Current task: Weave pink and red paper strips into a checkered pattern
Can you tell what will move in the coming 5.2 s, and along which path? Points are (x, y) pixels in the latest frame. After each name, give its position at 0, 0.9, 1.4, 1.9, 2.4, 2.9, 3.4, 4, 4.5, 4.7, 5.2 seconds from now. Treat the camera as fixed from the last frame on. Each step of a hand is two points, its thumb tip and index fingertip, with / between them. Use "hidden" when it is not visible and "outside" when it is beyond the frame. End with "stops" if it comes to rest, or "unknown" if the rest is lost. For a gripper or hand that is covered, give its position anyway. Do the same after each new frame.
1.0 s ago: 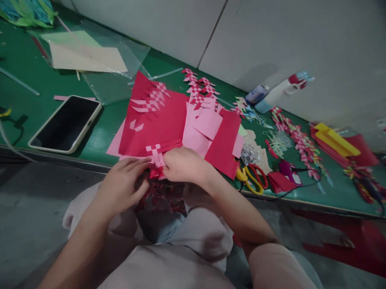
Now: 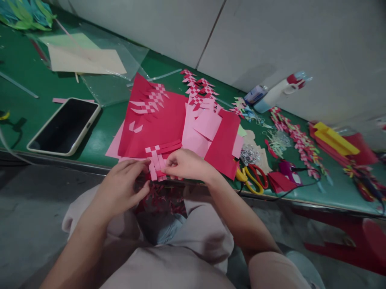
left hand: (147, 181)/(151, 168) (150, 181)/(154, 168) (151, 182)/(156, 173) (151, 179)/(155, 173) (151, 179)/(155, 172) (155, 174)/(155, 171) (156, 168)/(152, 168) stops
right hand: (166, 170)/(171, 177) (167, 168)/(171, 176) (165, 162)/(169, 170) (165, 162)/(170, 168) (162, 163)/(173, 167) (163, 159)/(166, 165) (171, 147)/(167, 157) (162, 177)/(160, 166) (163, 172)/(163, 173) (165, 164)/(163, 166) (173, 159)/(165, 160)

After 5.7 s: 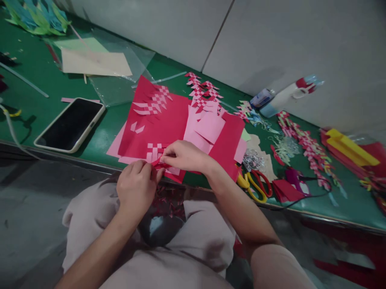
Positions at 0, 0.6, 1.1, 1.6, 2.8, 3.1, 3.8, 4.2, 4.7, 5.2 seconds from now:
pink and red woven paper strips: (156, 155) (157, 157) (157, 157) (157, 157) (157, 156) (156, 157) (156, 166) (156, 168) (156, 171) (158, 172)
left hand: (160, 169)/(152, 172) (153, 176)/(151, 178) (151, 178)/(151, 174) (146, 178)/(147, 172) (155, 181)/(162, 169) (145, 183)/(154, 175) (150, 180)/(154, 186) (164, 185)/(166, 189) (162, 189)/(167, 193) (165, 190)/(170, 191)
right hand: (164, 160)/(169, 167) (160, 173)/(160, 176) (168, 176)/(168, 167) (163, 173)/(162, 171) (167, 158)/(166, 159) (161, 169)/(162, 170) (157, 192)/(160, 186) (170, 184)/(169, 175) (172, 183)/(166, 178) (175, 177)/(171, 170)

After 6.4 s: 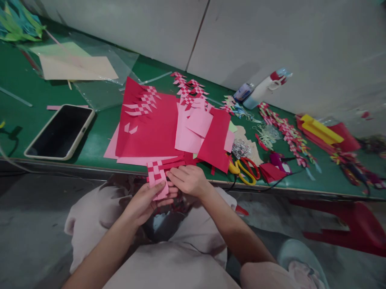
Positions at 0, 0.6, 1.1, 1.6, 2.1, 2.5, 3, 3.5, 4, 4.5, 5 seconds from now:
pink and red woven paper strips: (157, 173) (154, 171) (159, 178) (157, 178) (159, 178) (160, 177) (161, 178) (163, 195) (165, 184) (169, 174) (164, 173)
left hand: (167, 182)/(171, 185) (164, 181)/(167, 184) (169, 192)/(174, 195) (168, 193)/(175, 192) (166, 191)/(171, 190) (167, 191)/(164, 202) (166, 191)/(164, 199) (152, 195)/(164, 187) (148, 182)/(164, 178) (143, 173)/(146, 167) (163, 180)/(155, 183)
right hand: (171, 176)/(170, 176) (175, 177)/(173, 174) (169, 180)/(172, 188) (168, 179)/(174, 192) (168, 178)/(170, 180) (166, 181)/(169, 181) (168, 179)/(170, 176) (172, 189)/(175, 182) (186, 209)/(176, 201) (178, 170)/(185, 173) (171, 168)/(172, 168)

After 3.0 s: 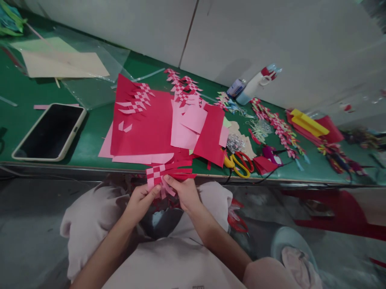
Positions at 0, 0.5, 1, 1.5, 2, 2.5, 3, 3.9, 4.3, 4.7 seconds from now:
pink and red woven paper strips: (158, 175) (160, 191) (162, 179) (165, 169) (161, 170) (159, 171) (158, 170) (159, 171) (160, 171) (162, 170)
left hand: (163, 187)/(162, 196) (149, 192)/(161, 183) (145, 179)/(160, 173) (140, 169)/(142, 163) (160, 176)/(152, 180) (155, 174)/(147, 181) (155, 176)/(149, 180) (156, 179)/(147, 183) (153, 177)/(141, 166) (155, 176)/(145, 167)
right hand: (164, 176)/(167, 173) (169, 184)/(172, 177) (183, 201)/(173, 195) (174, 164)/(181, 168) (167, 164)/(169, 164) (164, 163)/(166, 168) (160, 169)/(162, 169) (166, 162)/(166, 161) (167, 163)/(171, 162) (168, 162)/(172, 161)

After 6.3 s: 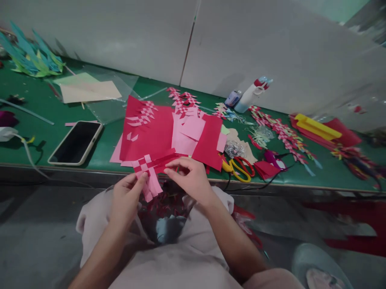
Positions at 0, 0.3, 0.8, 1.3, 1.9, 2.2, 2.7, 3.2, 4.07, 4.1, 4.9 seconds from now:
pink and red woven paper strips: (148, 170) (151, 173) (153, 177) (153, 176) (152, 176) (153, 176) (154, 175) (153, 175) (160, 178) (160, 178) (155, 176)
left hand: (148, 174)/(148, 180) (153, 175)/(154, 176) (162, 182)/(159, 176) (162, 184)/(159, 177) (159, 185)/(158, 184) (161, 186)/(159, 184) (162, 184)/(162, 184) (158, 182)/(159, 182) (160, 187)/(164, 194) (160, 187)/(164, 195) (156, 183)/(161, 185)
right hand: (165, 170)/(166, 168) (164, 176)/(162, 172) (164, 180)/(162, 180) (166, 177)/(162, 176) (160, 165)/(159, 164) (161, 169)/(162, 169) (162, 165)/(164, 166) (162, 166)/(164, 167) (156, 180)/(161, 174) (156, 181)/(161, 176) (165, 176)/(179, 169)

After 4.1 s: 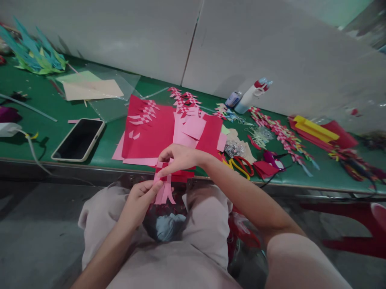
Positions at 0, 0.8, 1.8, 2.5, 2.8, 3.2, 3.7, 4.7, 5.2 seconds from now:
pink and red woven paper strips: (163, 175) (158, 173) (152, 171) (152, 176) (153, 176) (153, 176) (156, 184) (159, 187) (160, 194)
left hand: (163, 184)/(166, 192) (158, 179)/(163, 182) (159, 176)/(159, 178) (158, 181)/(159, 181) (159, 180)/(160, 181) (159, 180)/(160, 181) (162, 191)/(163, 192) (161, 194)/(165, 197) (169, 201)/(170, 202)
right hand: (159, 177)/(164, 172) (168, 173)/(180, 167) (167, 163)/(165, 161) (169, 171)/(172, 175) (169, 169)/(171, 172) (173, 169)/(175, 167) (164, 182)/(166, 191) (166, 187)/(166, 192) (168, 191)/(168, 201)

